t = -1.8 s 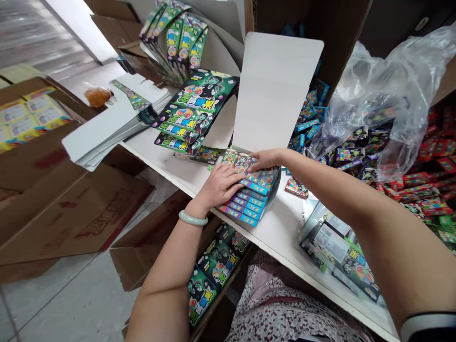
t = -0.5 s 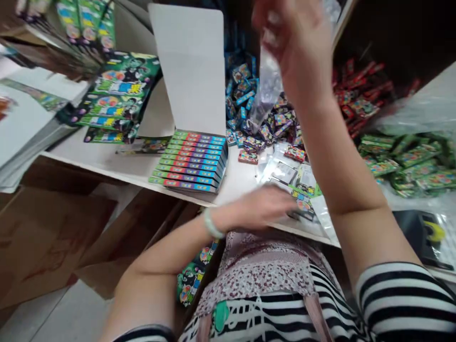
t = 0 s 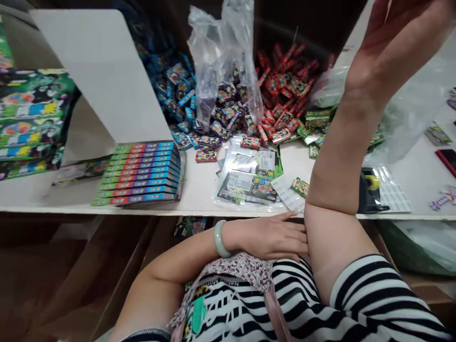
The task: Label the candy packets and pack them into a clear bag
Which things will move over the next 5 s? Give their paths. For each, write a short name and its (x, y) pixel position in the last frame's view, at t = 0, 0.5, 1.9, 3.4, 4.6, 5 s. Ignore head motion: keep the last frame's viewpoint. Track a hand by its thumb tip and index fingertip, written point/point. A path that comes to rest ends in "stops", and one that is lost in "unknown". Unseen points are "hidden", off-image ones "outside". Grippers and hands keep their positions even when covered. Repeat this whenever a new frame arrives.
left hand: (295, 235)/(304, 227) (274, 180)/(275, 174) (289, 174)/(290, 170) (291, 178)/(289, 176) (296, 177)/(293, 177) (295, 176)/(291, 178)
right hand: outside (314, 187)/(312, 181) (317, 181)/(317, 178) (317, 184)/(318, 187) (305, 182)/(307, 182) (305, 181)/(307, 183)

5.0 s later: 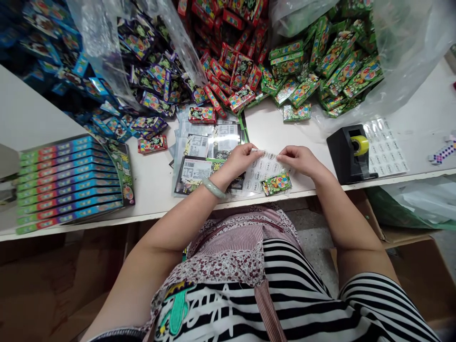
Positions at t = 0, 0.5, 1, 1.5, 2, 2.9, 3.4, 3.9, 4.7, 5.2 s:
white sticker label sheet: (264, 173) (261, 174) (256, 172) (255, 173) (283, 167) (316, 189) (278, 182) (266, 177) (268, 181) (233, 199)
green candy packet: (276, 184) (276, 184) (276, 184) (276, 184) (276, 184) (276, 184) (276, 184) (280, 183) (284, 172) (279, 173)
clear bag with black and green print: (202, 176) (202, 176) (202, 176) (202, 176) (202, 176) (202, 176) (202, 176) (202, 176) (202, 176) (214, 176)
left hand: (263, 154)/(258, 157) (261, 158)/(259, 155) (262, 155)/(255, 158) (261, 152)/(253, 158) (260, 154)/(257, 153) (264, 155)/(261, 151) (256, 155)/(258, 154) (256, 154)/(258, 147) (262, 155)/(264, 150) (207, 155)/(202, 141)
right hand: (276, 159)/(280, 160) (268, 158)/(276, 157) (268, 159)/(274, 157) (271, 158)/(275, 157) (271, 159)/(272, 159) (270, 157)/(273, 155) (272, 159)/(272, 158) (286, 181)/(280, 170) (283, 179)/(283, 170) (273, 171)/(270, 164)

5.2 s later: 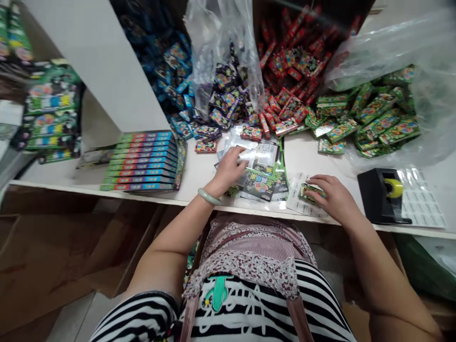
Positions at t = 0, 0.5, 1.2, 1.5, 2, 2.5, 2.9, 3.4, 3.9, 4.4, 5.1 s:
clear bag with black and green print: (251, 182) (247, 182) (227, 169) (241, 178) (242, 178) (232, 183) (237, 176) (250, 207) (247, 206) (243, 212) (237, 211)
left hand: (249, 164)/(248, 152) (235, 179)/(228, 163) (215, 167)/(215, 166) (229, 178)/(233, 178) (235, 184)/(242, 169) (223, 176)/(231, 174) (233, 198)/(238, 189) (242, 197)/(238, 168) (240, 181)/(242, 171) (237, 186)/(236, 184) (238, 182)/(235, 180)
right hand: (304, 190)/(302, 183) (255, 169)/(257, 149) (244, 158)/(248, 158) (255, 159)/(257, 150) (256, 174)/(252, 172) (241, 182)/(248, 176) (248, 191)/(255, 186) (268, 191)/(279, 168) (264, 180)/(264, 168) (260, 181)/(263, 184) (250, 183)/(256, 181)

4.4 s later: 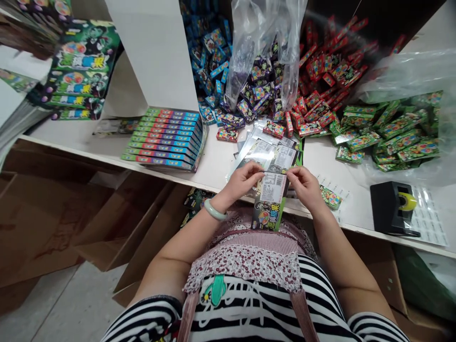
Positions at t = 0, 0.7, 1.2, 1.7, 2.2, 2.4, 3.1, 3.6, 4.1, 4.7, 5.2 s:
clear bag with black and green print: (269, 200) (268, 198) (265, 201) (268, 197) (276, 197) (278, 198) (279, 200) (274, 199) (275, 200) (264, 162) (253, 166)
pair of green candy packets: hidden hidden hidden hidden hidden hidden hidden hidden hidden (355, 144) (327, 147)
left hand: (266, 175)/(263, 174) (270, 171)/(265, 169) (262, 180)/(260, 177) (266, 174)/(264, 171) (271, 170)/(269, 166) (272, 172)/(270, 168) (277, 175)/(275, 171) (275, 168)/(273, 172) (279, 175)/(273, 167) (243, 151)/(239, 141) (237, 166)/(227, 152)
right hand: (287, 175)/(287, 178) (281, 173)/(285, 173) (278, 183)/(280, 182) (307, 183)/(305, 176) (347, 193)/(346, 192) (348, 192)/(347, 190) (346, 185)/(347, 187) (275, 167)/(283, 169) (275, 169)/(280, 169) (368, 141)/(362, 133) (329, 151)/(328, 153)

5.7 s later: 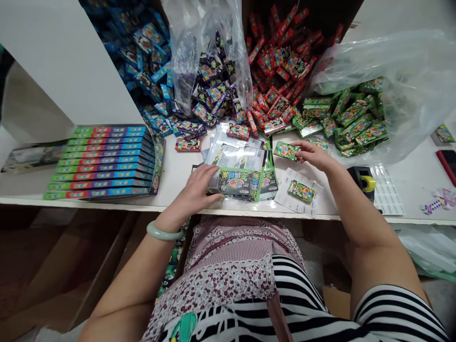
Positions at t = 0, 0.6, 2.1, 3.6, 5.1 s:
clear bag with black and green print: (228, 182) (231, 181) (233, 188) (232, 189) (216, 178)
pair of green candy packets: (287, 151) (290, 149) (265, 183) (264, 191) hidden
left hand: (222, 194)/(218, 168) (229, 195)/(231, 163) (234, 208)/(235, 169) (235, 209)/(233, 172) (222, 196)/(214, 164)
right hand: (293, 155)/(291, 147) (291, 161)/(287, 142) (268, 193)/(253, 178) (270, 205)/(258, 190) (274, 136)/(274, 134)

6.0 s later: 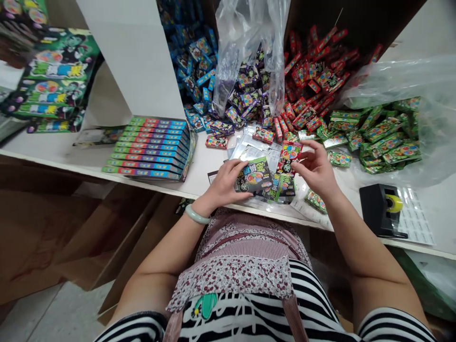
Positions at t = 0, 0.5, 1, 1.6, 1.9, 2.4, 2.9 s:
clear bag with black and green print: (251, 177) (247, 180) (230, 172) (218, 164) (222, 164) (222, 167) (233, 174)
pair of red candy packets: (288, 158) (270, 172) hidden hidden hidden hidden hidden
pair of purple candy packets: hidden hidden hidden (248, 125) (267, 138) (266, 160) (257, 172)
left hand: (251, 194)/(248, 161) (250, 199)/(246, 166) (236, 190)/(228, 156) (225, 180)/(212, 149) (228, 181)/(216, 150) (227, 184)/(218, 152) (234, 193)/(233, 159)
right hand: (291, 165)/(297, 143) (270, 178)/(270, 161) (258, 132)/(256, 129) (248, 128)/(252, 125) (264, 149)/(265, 135) (271, 171)/(261, 151) (264, 183)/(247, 166)

